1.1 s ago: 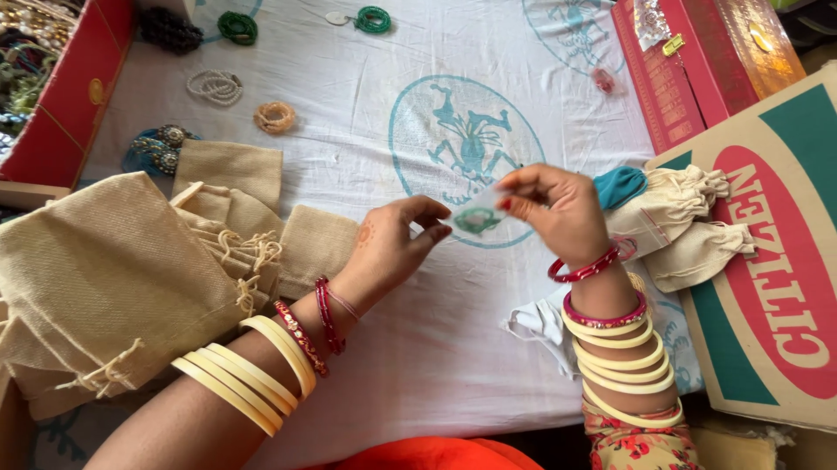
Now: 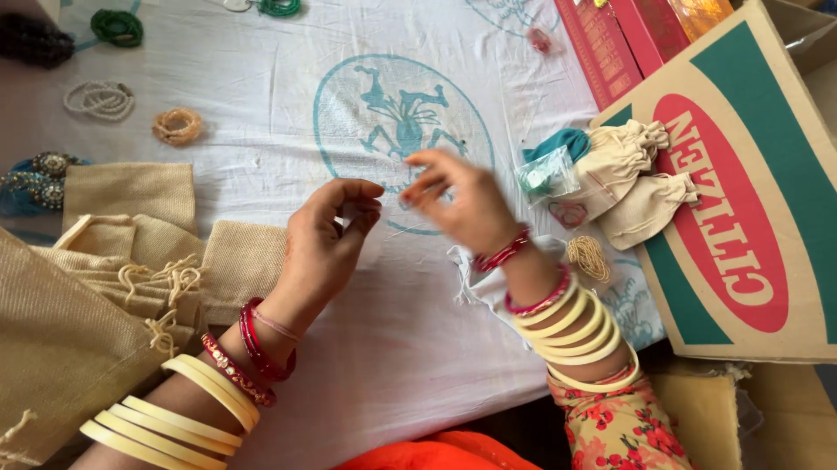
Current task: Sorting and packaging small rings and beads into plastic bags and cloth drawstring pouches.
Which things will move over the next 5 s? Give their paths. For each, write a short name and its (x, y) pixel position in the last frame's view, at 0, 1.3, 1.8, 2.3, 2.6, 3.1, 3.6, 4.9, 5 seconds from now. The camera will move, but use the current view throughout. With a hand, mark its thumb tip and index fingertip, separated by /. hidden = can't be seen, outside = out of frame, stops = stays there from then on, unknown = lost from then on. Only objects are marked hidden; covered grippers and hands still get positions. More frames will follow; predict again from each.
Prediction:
small empty clear plastic bag: hidden (375, 199) (368, 194) (363, 205) (373, 202) (371, 202) (377, 204) (394, 225) hidden
left hand: (371, 214)/(373, 191) (385, 230)/(370, 213) (373, 218)/(364, 215) (374, 206)/(362, 220) (368, 204)/(374, 208) (369, 218)/(371, 208) (373, 223)/(376, 216) (386, 232)/(380, 195) (385, 227)/(377, 201)
right hand: (409, 192)/(416, 162) (392, 204)/(381, 183) (386, 217)/(375, 177) (373, 229)/(359, 195) (384, 210)/(374, 188) (383, 213)/(369, 192) (391, 208)/(375, 199) (391, 218)/(385, 218) (390, 218)/(388, 220)

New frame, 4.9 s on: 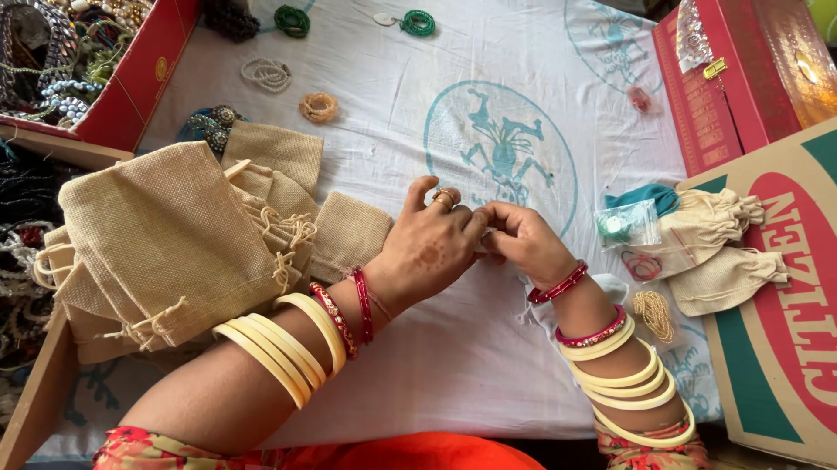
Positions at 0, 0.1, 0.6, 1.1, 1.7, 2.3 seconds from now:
small coil of red beads: (638, 98) (638, 98) (638, 98) hidden hidden (536, 210)
left hand: (477, 243)/(481, 209) (477, 238)/(477, 214) (478, 234)/(482, 200) (497, 241)/(489, 209) stops
right hand: (480, 233)/(475, 232) (479, 233)/(476, 234) (476, 230)/(469, 221) (579, 103)/(598, 74) (589, 138)/(600, 115) (536, 229)/(529, 183)

